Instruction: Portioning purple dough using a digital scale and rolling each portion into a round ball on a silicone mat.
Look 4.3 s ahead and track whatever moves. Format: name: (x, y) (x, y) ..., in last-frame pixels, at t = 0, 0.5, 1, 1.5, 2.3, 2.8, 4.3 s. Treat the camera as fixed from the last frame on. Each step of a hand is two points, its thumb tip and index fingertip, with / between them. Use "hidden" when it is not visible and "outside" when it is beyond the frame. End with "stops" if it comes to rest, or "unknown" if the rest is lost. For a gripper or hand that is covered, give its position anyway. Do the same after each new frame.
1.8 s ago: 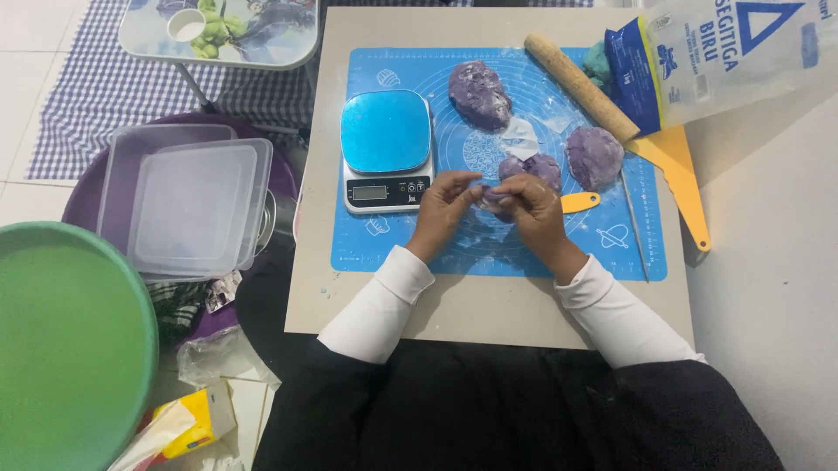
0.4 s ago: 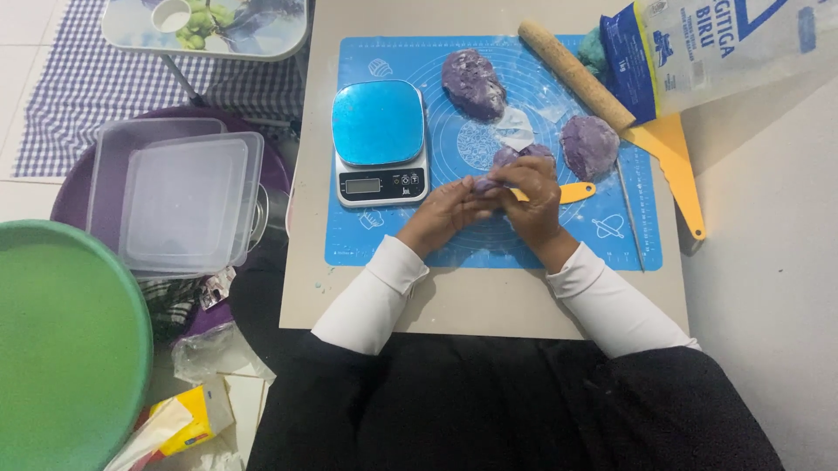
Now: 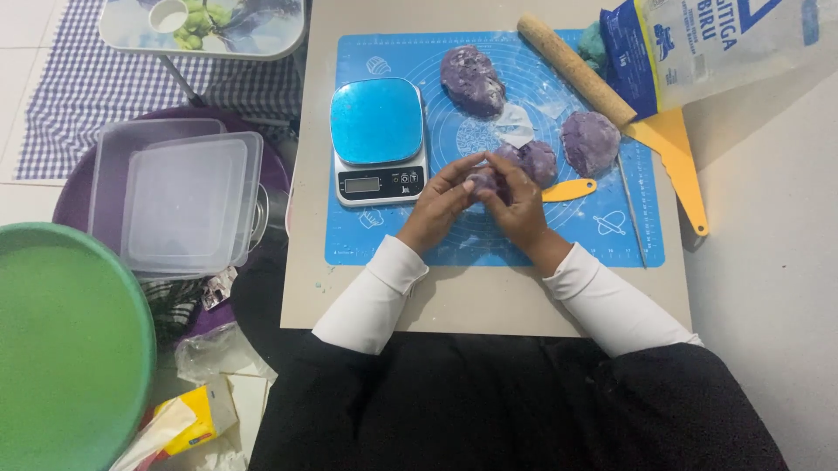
small purple dough ball: (482, 182) (465, 185) (461, 183) (491, 241) (466, 216) hidden (457, 176)
left hand: (477, 185)/(482, 154) (469, 182)/(473, 162) (454, 168)/(451, 136) (451, 169)/(460, 147) (448, 170)/(463, 156) (439, 167)/(459, 157) (454, 178)/(451, 159)
right hand: (476, 193)/(487, 157) (468, 201)/(475, 163) (469, 190)/(460, 176) (502, 244)/(483, 237) (456, 257)/(455, 231) (459, 214)/(454, 176) (491, 168)/(500, 180)

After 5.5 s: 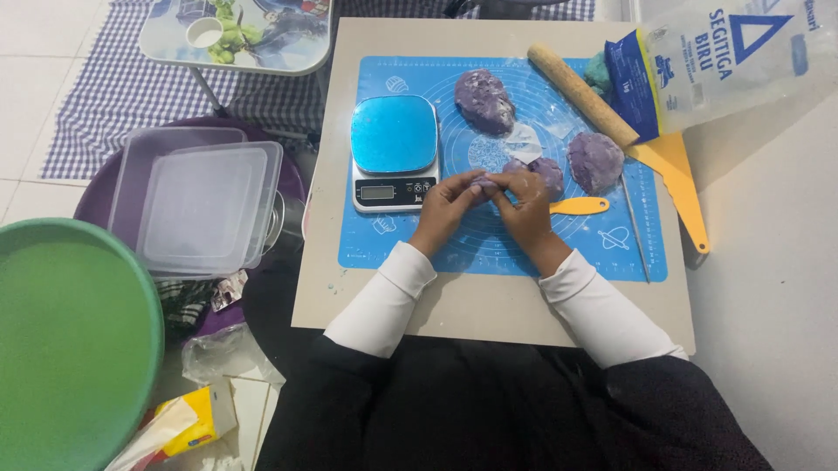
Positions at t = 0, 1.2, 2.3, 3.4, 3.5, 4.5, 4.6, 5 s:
small purple dough ball: (483, 186) (475, 195) (463, 200) (476, 216) hidden hidden hidden hidden
left hand: (477, 190)/(474, 163) (474, 184)/(491, 183) (458, 177)/(465, 186) (474, 199)/(481, 162) (473, 197)/(482, 162) (472, 187)/(496, 158) (448, 193)/(471, 166) (447, 196)/(466, 161)
right hand: (482, 187)/(483, 176) (473, 206)/(478, 187) (509, 202)/(493, 166) (471, 232)/(467, 178) (457, 249)/(450, 182) (472, 214)/(479, 181) (465, 221)/(470, 187) (458, 197)/(465, 162)

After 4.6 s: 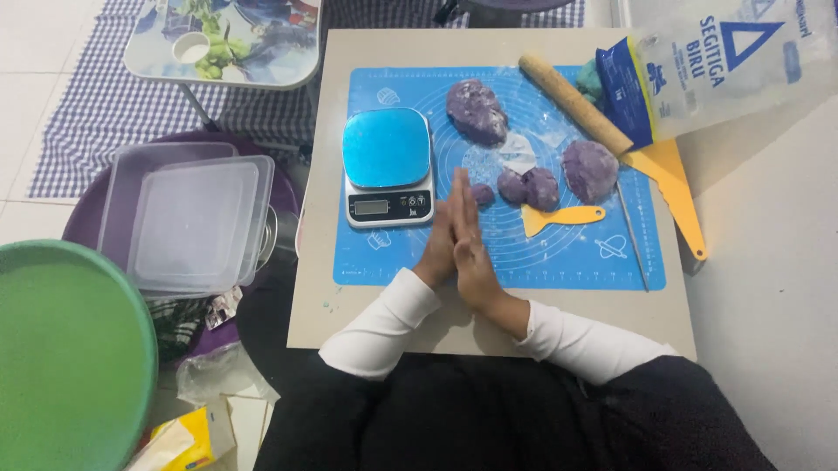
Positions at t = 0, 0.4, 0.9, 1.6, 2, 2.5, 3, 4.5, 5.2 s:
small purple dough ball: (482, 195) (482, 195) (482, 195) (482, 195) (482, 195) (482, 195) (482, 195) (497, 224) (498, 212)
small yellow plastic scraper: (563, 217) (563, 217) (563, 217) (563, 217) (563, 217) (563, 217) (563, 217) (604, 215) (553, 203)
left hand: (442, 201)/(464, 172) (441, 205)/(459, 169) (423, 183)/(453, 159) (437, 180)/(489, 176) (332, 167)/(383, 130) (298, 163)/(317, 133) (361, 159)/(401, 171) (506, 232)/(509, 225) (500, 220)/(503, 212)
right hand: (460, 228)/(464, 193) (452, 204)/(458, 168) (433, 232)/(444, 188) (447, 182)/(450, 144) (417, 220)/(405, 197) (396, 143)/(387, 111) (568, 147)/(562, 152) (616, 205)/(620, 211) (565, 204)/(596, 196)

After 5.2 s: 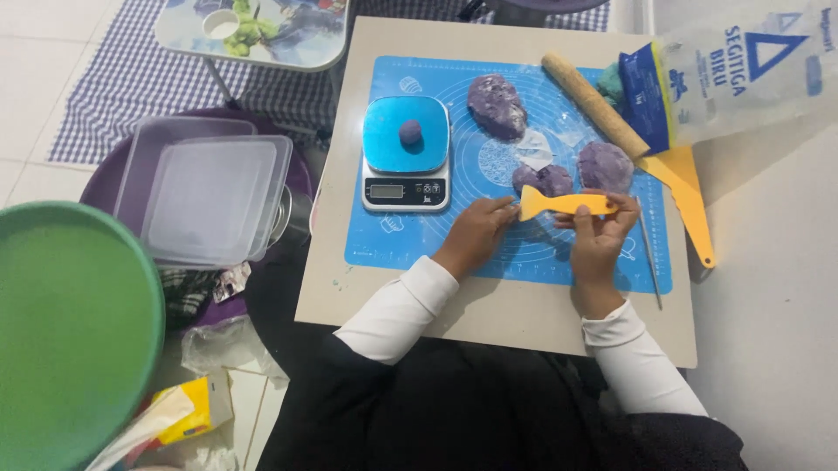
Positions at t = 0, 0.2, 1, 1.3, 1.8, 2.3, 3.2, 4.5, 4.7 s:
small purple dough ball: (512, 209) (514, 214) (517, 216) (508, 211) (471, 191) (441, 170) (352, 154) (342, 163) (352, 166)
small yellow plastic scraper: (567, 204) (564, 182) (595, 177) (568, 160) (547, 205) (554, 221) stops
left hand: (513, 218)/(517, 211) (518, 220)/(505, 230) (517, 226)/(521, 207) (508, 221)/(504, 209) (485, 188)/(480, 202) (442, 171)/(449, 154) (368, 147)/(353, 136) (342, 146)/(315, 126) (331, 140)/(344, 147)
right hand: (579, 205)/(611, 199) (585, 207)/(595, 211) (628, 174)/(628, 173) (597, 136)/(598, 127) (557, 173)/(563, 166) (495, 180)/(493, 174) (419, 209)/(418, 195) (444, 184)/(433, 182) (421, 167)/(418, 151)

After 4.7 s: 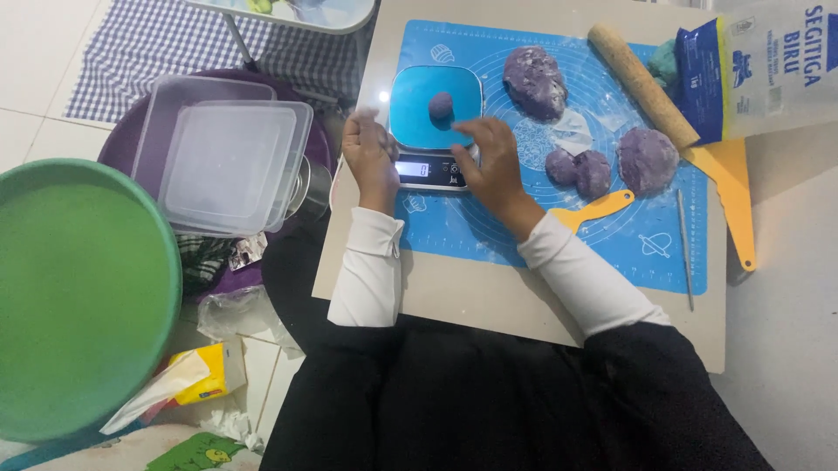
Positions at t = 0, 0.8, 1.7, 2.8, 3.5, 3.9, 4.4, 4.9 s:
small purple dough ball: (440, 106) (522, 117) (522, 145) (459, 123) (437, 116) stops
small purple dough ball: (381, 139) (385, 137) (380, 140) (386, 143) hidden hidden (456, 224) (490, 214)
left hand: (361, 109)/(374, 118) (377, 112)/(376, 99) (370, 121)/(348, 96) (362, 111)/(380, 118) (469, 157)/(487, 120) (459, 158)/(493, 128) (423, 162)/(452, 105) (435, 115)/(425, 111)
right hand: (454, 144)/(452, 126) (506, 118)/(503, 107) (480, 177)/(469, 173) (455, 129)/(456, 105) (488, 154)/(502, 117) (501, 150)/(504, 109) (441, 221)/(443, 184) (564, 199)/(554, 219)

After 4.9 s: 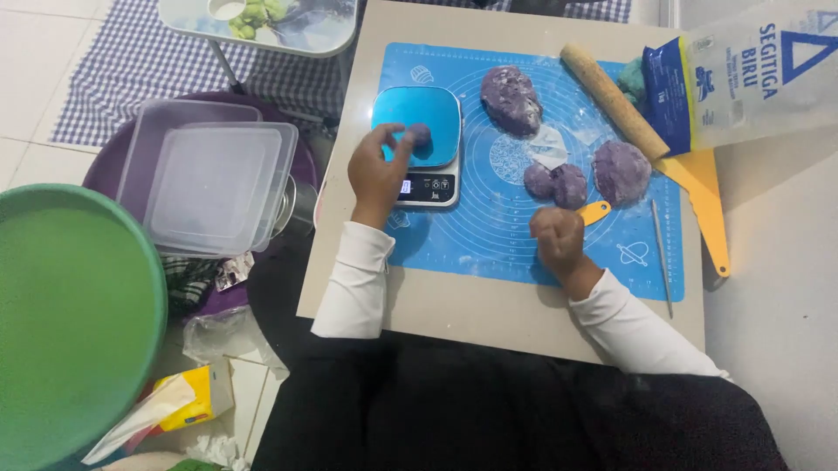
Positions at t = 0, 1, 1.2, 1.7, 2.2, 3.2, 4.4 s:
small purple dough ball: (418, 136) (413, 74) stops
small purple dough ball: (469, 231) (534, 210) (536, 214) (518, 203) (486, 188) (491, 195) (482, 208)
small yellow plastic scraper: (579, 220) (579, 220) (579, 220) (579, 220) (579, 220) (575, 221) (606, 141)
left hand: (413, 136)/(404, 132) (496, 118)/(499, 103) (534, 200)/(550, 208) (520, 206)/(532, 194) (484, 185)/(498, 169) (490, 180)/(507, 176) (488, 176)/(500, 165)
right hand: (542, 214)/(534, 233) (518, 215)/(525, 200) (533, 207)/(540, 189) (522, 217)/(524, 181) (597, 185)/(585, 186) (586, 223)/(587, 217) (613, 147)/(620, 138)

